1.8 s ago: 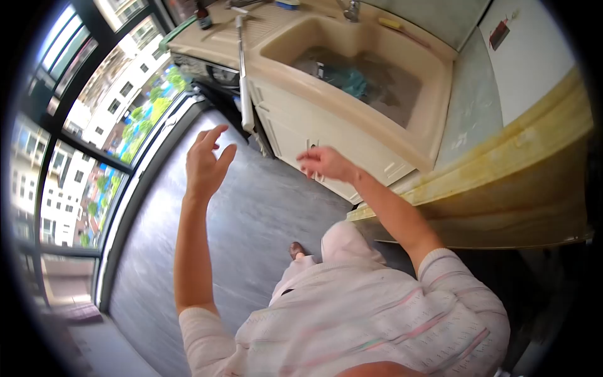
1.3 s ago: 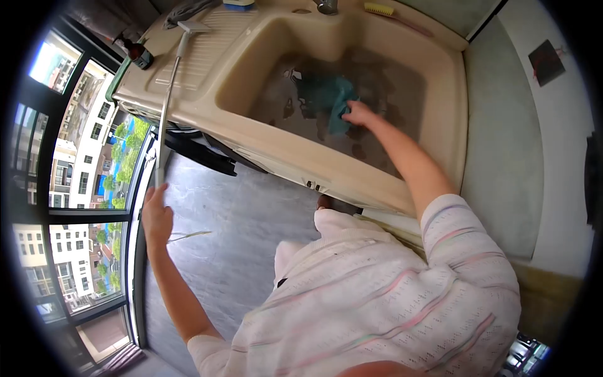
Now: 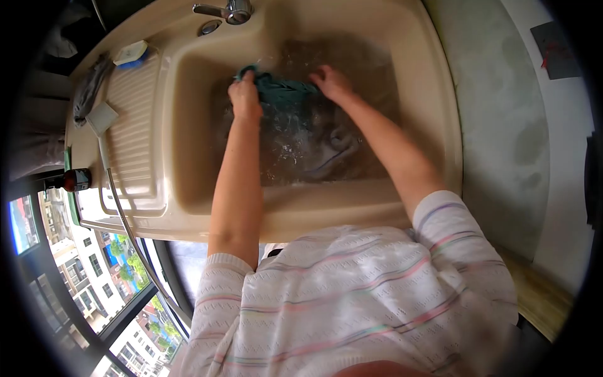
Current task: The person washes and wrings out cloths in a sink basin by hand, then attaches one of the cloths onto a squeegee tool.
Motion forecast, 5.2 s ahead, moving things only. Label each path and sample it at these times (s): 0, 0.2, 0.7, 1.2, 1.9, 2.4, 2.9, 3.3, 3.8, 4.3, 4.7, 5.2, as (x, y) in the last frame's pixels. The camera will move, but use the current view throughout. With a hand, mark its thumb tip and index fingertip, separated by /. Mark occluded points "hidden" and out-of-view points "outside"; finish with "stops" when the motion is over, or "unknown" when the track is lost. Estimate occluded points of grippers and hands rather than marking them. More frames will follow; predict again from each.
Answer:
teal cloth: (281, 90) (288, 101) (282, 91) stops
white cloth with blue stripes: (325, 143) (328, 153) (340, 133) (309, 107) (301, 106) (319, 79) (341, 105) (343, 112) (341, 116) (335, 119) (344, 134) (295, 135)
left hand: (252, 70)/(255, 73) (266, 92)/(245, 74) (292, 128)/(289, 118) (269, 99)/(281, 101) (281, 82)/(299, 89) (283, 76)/(284, 74) (281, 100)/(282, 89) (286, 112)/(289, 105) (283, 114)/(288, 110) (283, 111)/(285, 106) (281, 113)/(278, 107) (300, 107)/(300, 106)
right hand: (312, 75)/(320, 71) (324, 124)/(330, 117) (361, 97)/(363, 92) (259, 122)/(268, 115) (293, 105)/(297, 99) (338, 64)/(351, 68) (366, 128)/(363, 117) (365, 133)/(361, 123) (364, 134)/(360, 125) (360, 116)/(356, 106) (379, 94)/(381, 90) (289, 106)/(297, 105)

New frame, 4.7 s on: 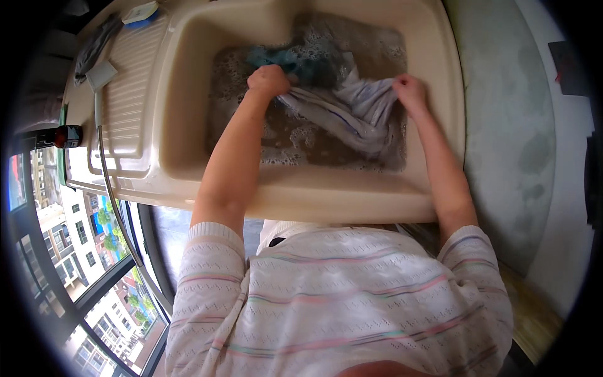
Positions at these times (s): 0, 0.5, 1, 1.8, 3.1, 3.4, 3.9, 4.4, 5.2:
teal cloth: (297, 66) (297, 66) (297, 66) (291, 72) (281, 71) (252, 72) (275, 66) (286, 61) (289, 62)
white cloth with blue stripes: (347, 111) (291, 101) (310, 119) (303, 127) stops
left hand: (283, 86)/(281, 80) (304, 84)/(304, 84) (304, 116)/(298, 109) (280, 65)/(280, 64) (286, 63)/(295, 66) (276, 54)/(286, 52) (277, 55)/(292, 63) (265, 46)/(275, 52) (282, 47)/(284, 50)
right hand: (388, 82)/(390, 79) (293, 77)/(301, 78) (323, 59)/(323, 48) (317, 57)/(316, 56) (294, 71)/(297, 62) (263, 56)/(270, 58) (293, 71)/(298, 72) (335, 55)/(339, 53) (320, 52)/(328, 50)

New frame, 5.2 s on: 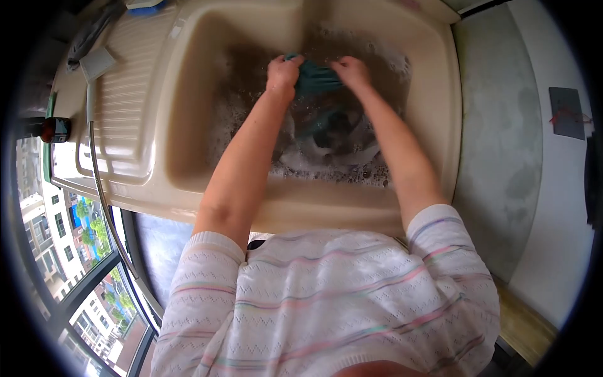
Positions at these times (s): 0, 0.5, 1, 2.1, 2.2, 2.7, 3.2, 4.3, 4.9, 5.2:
teal cloth: (316, 79) (287, 90) (307, 103) (306, 90) (296, 99) (296, 99) (298, 107) (292, 111) (309, 101) (300, 89)
left hand: (298, 58)/(298, 60) (291, 71)/(293, 73) (295, 75)/(286, 56) (286, 73)/(290, 75) (290, 67)/(299, 71) (292, 58)/(296, 62) (279, 61)/(291, 61) (276, 59)/(286, 58) (300, 85)/(286, 83) (284, 62)/(286, 76)
right hand: (331, 65)/(338, 64) (284, 70)/(295, 73) (334, 111)/(331, 105) (339, 72)/(340, 68) (311, 80)/(307, 73) (323, 57)/(326, 61) (257, 89)/(266, 83) (279, 57)/(283, 62) (343, 86)/(348, 88) (305, 68)/(306, 64)

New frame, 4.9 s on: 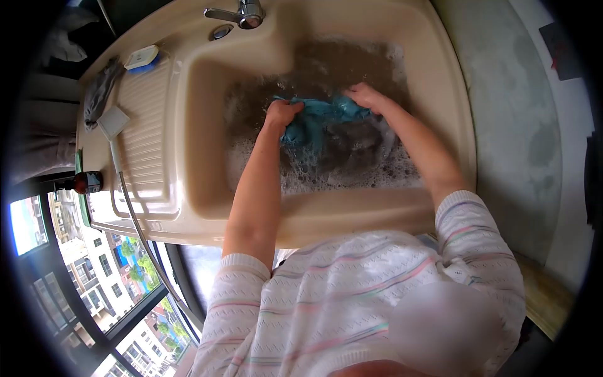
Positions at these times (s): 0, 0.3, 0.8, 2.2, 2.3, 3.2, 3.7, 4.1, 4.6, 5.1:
teal cloth: (314, 116) (301, 107) (306, 126) (305, 119) (303, 126) (301, 107) (303, 102) (297, 106) (293, 101) (301, 100)
white cloth with blue stripes: (360, 146) (360, 146) (360, 146) (360, 146) (360, 146) (360, 146) (360, 146) (343, 131) (355, 136) (355, 136)
left hand: (300, 103)/(289, 104) (279, 86)/(287, 98) (285, 82)/(292, 82) (283, 76)/(292, 75) (276, 76)/(287, 72) (273, 89)/(283, 96) (282, 69)/(293, 70) (266, 78)/(267, 80) (257, 79)/(259, 81) (266, 92)/(265, 98)
right hand: (342, 93)/(349, 94) (299, 87)/(300, 82) (282, 75)/(291, 78) (290, 68)/(300, 71) (279, 85)/(288, 86) (313, 81)/(317, 75) (298, 64)/(305, 68) (346, 123)/(352, 116) (317, 96)/(315, 85) (323, 80)/(323, 74)

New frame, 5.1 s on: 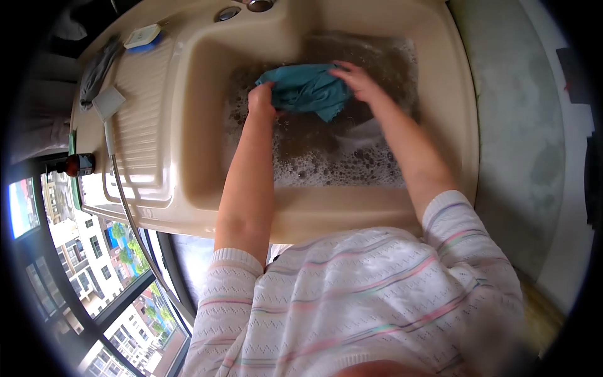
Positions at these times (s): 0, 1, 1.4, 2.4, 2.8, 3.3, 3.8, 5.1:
teal cloth: (305, 90) (314, 81) (288, 83) (313, 86) (285, 99) (305, 90) (284, 96) (304, 97)
left hand: (271, 79)/(268, 85) (300, 91)/(287, 84) (277, 72)/(291, 77) (285, 73)/(291, 81) (280, 69)/(290, 67) (289, 83)/(287, 84) (265, 86)/(275, 81) (285, 68)/(295, 67)
right hand: (330, 71)/(330, 65) (333, 90)/(338, 79) (263, 110)/(271, 99) (323, 72)/(329, 72) (274, 76)/(284, 71) (323, 87)/(329, 80) (253, 115)/(262, 107) (289, 64)/(297, 62)

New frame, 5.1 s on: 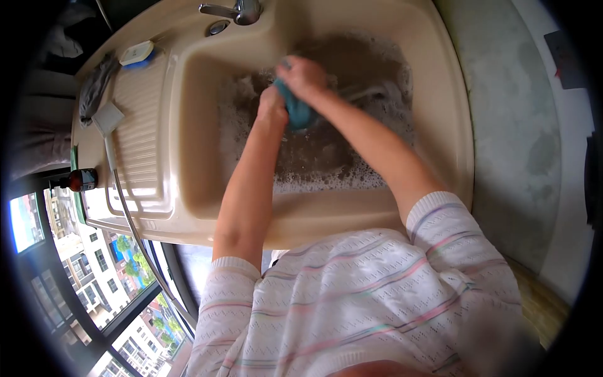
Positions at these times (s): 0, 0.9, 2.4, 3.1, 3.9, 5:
teal cloth: (296, 106) (296, 62) (317, 107) (287, 102) (300, 106) (290, 109)
left hand: (276, 79)/(286, 76) (246, 59)/(252, 30) (307, 125)/(302, 116) (264, 87)/(267, 88) (276, 110)/(267, 106) (273, 108)/(263, 101)
right hand: (278, 75)/(286, 72) (313, 20)/(299, 11) (315, 94)/(320, 91) (305, 78)/(317, 76) (312, 93)/(314, 80) (298, 96)/(305, 90)

